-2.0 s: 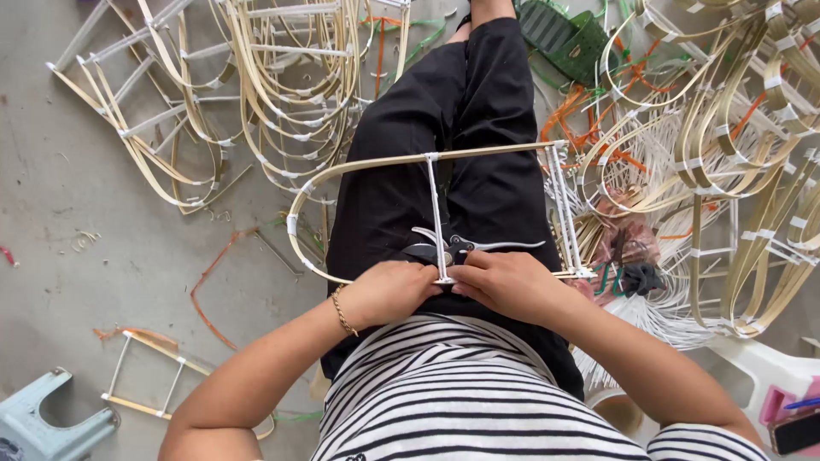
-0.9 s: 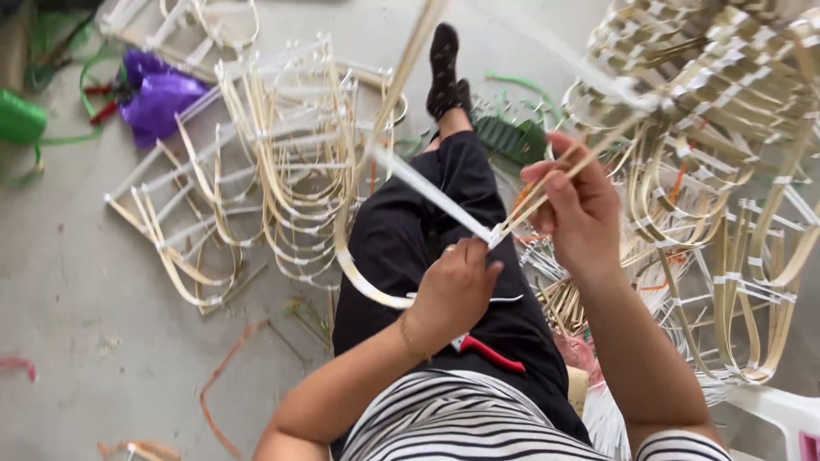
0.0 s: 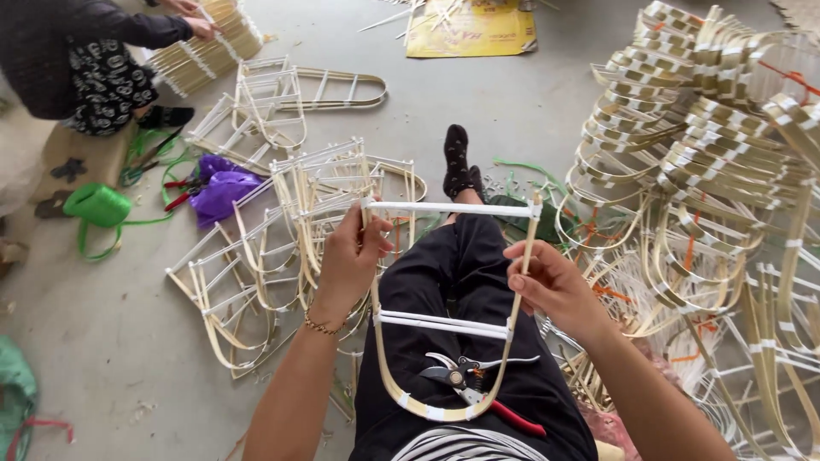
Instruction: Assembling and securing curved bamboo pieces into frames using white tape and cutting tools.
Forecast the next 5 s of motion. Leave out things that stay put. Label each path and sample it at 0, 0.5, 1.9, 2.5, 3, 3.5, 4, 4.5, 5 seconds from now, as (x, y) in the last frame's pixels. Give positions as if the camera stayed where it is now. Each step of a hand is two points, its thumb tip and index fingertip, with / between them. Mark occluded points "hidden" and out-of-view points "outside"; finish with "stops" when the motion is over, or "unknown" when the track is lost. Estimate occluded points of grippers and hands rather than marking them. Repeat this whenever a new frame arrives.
U-shaped bamboo frame with white crossbars: (443, 318) (410, 320) outside outside (418, 440) (413, 373) (448, 407) (406, 448) (412, 457)
red-handled pruning shears: (474, 379) (474, 379) (500, 394) (509, 386) (502, 384) (566, 322) (516, 300) (536, 365) (529, 385)
left hand: (380, 218)/(379, 201) (344, 210)/(349, 187) (447, 353)/(444, 366) (458, 358)/(465, 368) (459, 361)/(474, 359) (412, 267)/(422, 255) (484, 339)/(492, 300) (465, 337)/(479, 343) (462, 340)/(482, 356)
right hand: (514, 279)/(506, 259) (519, 336)/(505, 291) (508, 425)/(505, 400) (524, 427)/(499, 355) (515, 420)/(503, 377) (553, 369)/(540, 330) (505, 345)/(501, 313) (538, 412)/(526, 376) (540, 437)/(514, 358)

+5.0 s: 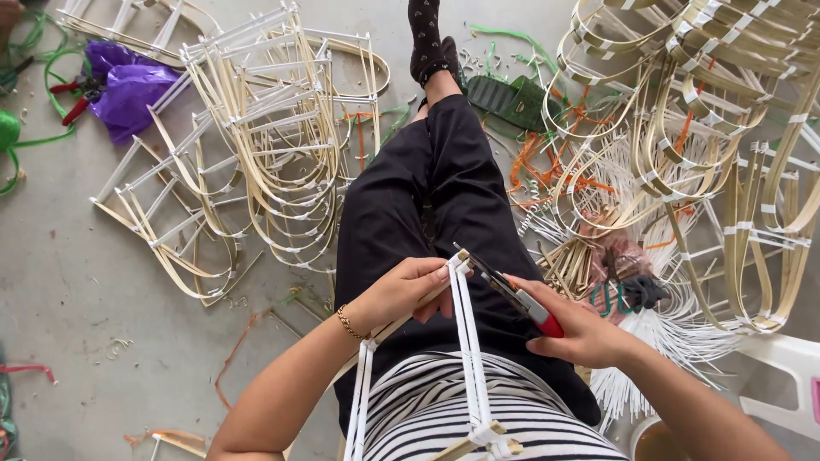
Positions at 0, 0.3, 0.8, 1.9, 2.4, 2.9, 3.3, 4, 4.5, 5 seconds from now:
U-shaped bamboo frame with white crossbars: (404, 391) (403, 396) (393, 393) (405, 399) (362, 197) (342, 184) (361, 205) (366, 194) (368, 184) (229, 132)
red-handled pruning shears: (519, 297) (513, 300) (496, 304) (511, 286) hidden hidden hidden hidden hidden hidden
left hand: (448, 266)/(470, 279) (453, 275)/(470, 290) (445, 280)/(460, 299) (465, 283)/(480, 300) (223, 81)/(261, 74) (136, 140)/(148, 121) (259, 201)/(258, 172) (361, 243)/(369, 236) (344, 247)/(345, 230) (376, 199)/(344, 162)
right hand: (532, 350)/(503, 273) (530, 353)/(504, 281) (504, 338)/(492, 307) (533, 327)/(532, 313) unknown

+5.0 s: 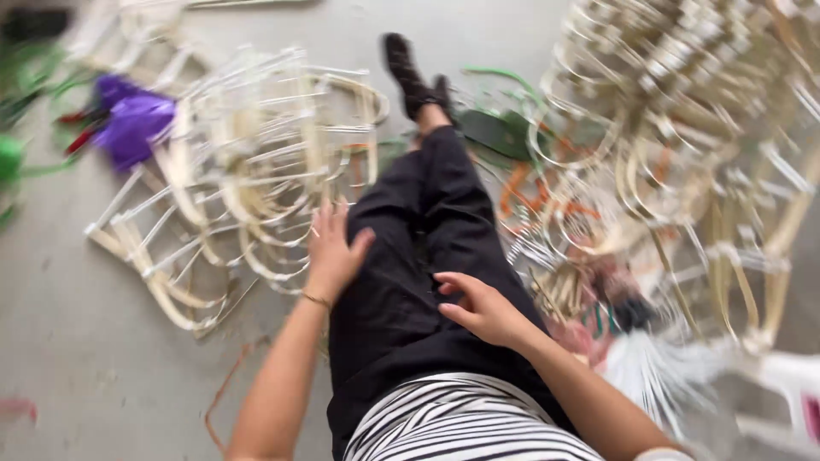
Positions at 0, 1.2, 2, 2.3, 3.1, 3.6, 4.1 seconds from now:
U-shaped bamboo frame with white crossbars: hidden (607, 228) (452, 232) (437, 238) (425, 273) (430, 279) (431, 274)
left hand: (367, 234)/(334, 199) (401, 264)/(384, 237) (366, 269)/(383, 299) (354, 276)/(370, 306) (427, 337)/(417, 334) (426, 337)/(418, 338) (422, 237)/(414, 223)
right hand: (446, 308)/(441, 275) (613, 264)/(612, 253) (527, 246)/(516, 216) (512, 254)/(505, 217) (447, 338)/(443, 317) (444, 339)/(449, 333) (440, 336)/(447, 329)

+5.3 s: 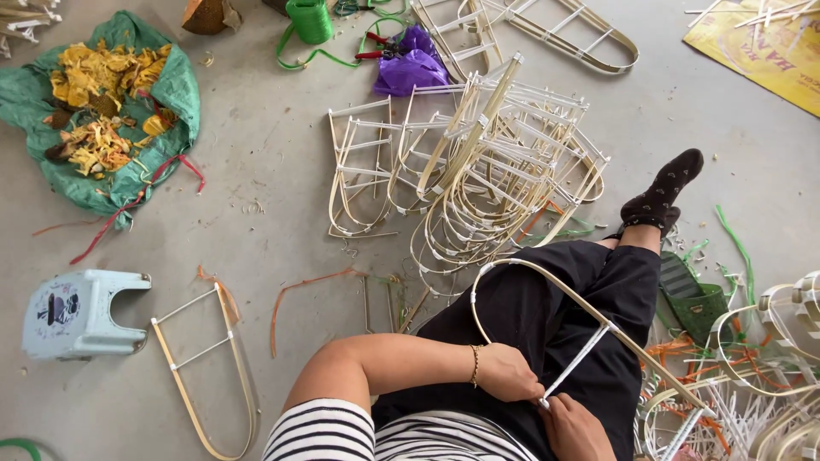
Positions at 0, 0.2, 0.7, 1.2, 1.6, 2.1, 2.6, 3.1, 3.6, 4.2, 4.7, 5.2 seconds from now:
U-shaped bamboo frame with white crossbars: (577, 361) (576, 364) (627, 292) (656, 324) (593, 347) (586, 366) (586, 362) (479, 330) (493, 335) (483, 334) (540, 336) (471, 360)
left hand: (529, 398)/(526, 397) (529, 401)/(525, 397) (588, 319)/(585, 323) (552, 250)/(538, 291) (571, 254)/(586, 236) (572, 248)/(584, 233) (573, 234)/(583, 231) (580, 370)/(638, 382) (568, 460)/(580, 439) (568, 460)/(585, 443) (578, 305)/(617, 302) (547, 298)/(562, 286)
right hand: (543, 413)/(548, 407) (541, 414)/(542, 402) (669, 428)/(703, 414) (763, 391)/(756, 339) (704, 376)/(669, 370) (671, 412)/(653, 408) (645, 428)/(639, 414) (679, 433)/(631, 444) (603, 452)/outside (579, 458)/outside outside outside

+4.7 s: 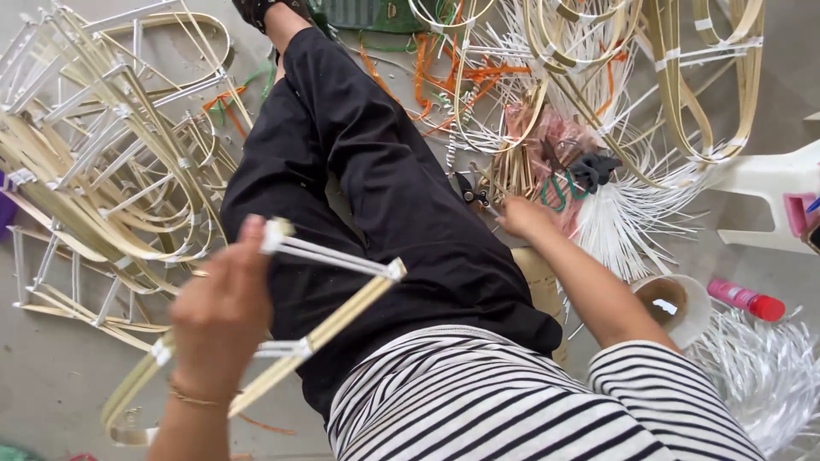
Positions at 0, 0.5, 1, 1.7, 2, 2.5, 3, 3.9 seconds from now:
red-handled pruning shears: (477, 195) (480, 192) (444, 244) (479, 235) (450, 252) (443, 266) (474, 175) (487, 205)
U-shaped bamboo frame with white crossbars: (256, 339) (290, 372) (312, 398) (329, 433) (337, 429) (345, 423) (331, 352) (315, 267)
left hand: (255, 258)/(261, 220) (271, 245)/(270, 214) (302, 268)/(301, 227) (317, 288)/(339, 262) (333, 289)/(354, 267) (360, 289)/(379, 276) (235, 190)/(244, 199) (245, 372)/(216, 342)
right hand: (495, 218)/(503, 208) (501, 207)/(509, 198) (455, 273)/(448, 220) (473, 306)/(451, 280) (456, 317)/(410, 258) (437, 319)/(404, 268) (464, 216)/(459, 184) (577, 188)/(594, 178)

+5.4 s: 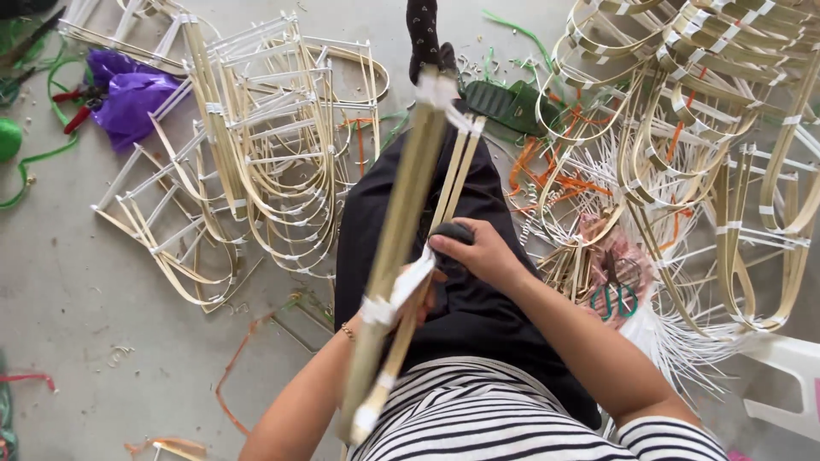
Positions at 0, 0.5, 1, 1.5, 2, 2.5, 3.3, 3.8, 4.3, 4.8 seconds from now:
U-shaped bamboo frame with white crossbars: (407, 275) (439, 291) (430, 219) (494, 266) (333, 185) (263, 139) stops
dark gray cloth: (452, 234) (457, 230) (511, 226) (498, 227) (553, 234) (603, 302) stops
U-shaped bamboo frame with white crossbars: hidden hidden hidden hidden hidden (579, 183) (579, 183) (580, 197) (611, 184) (440, 180)
left hand: (426, 281)/(442, 286) (422, 279)/(429, 299) (370, 239)/(374, 227) (460, 267)/(465, 287) (320, 215)/(333, 224) (362, 219)/(333, 186) (391, 238)/(372, 204) (392, 234)/(374, 204) (391, 227)/(373, 198) (388, 209)/(425, 217)
right hand: (438, 245)/(437, 242) (450, 218)/(469, 187) (502, 222)/(479, 208) (480, 218)/(480, 213) (538, 246)/(542, 231) (558, 276)/(566, 260) (478, 289)/(467, 273) (525, 225)/(532, 216) (586, 226)/(606, 204) (461, 325)/(452, 290)

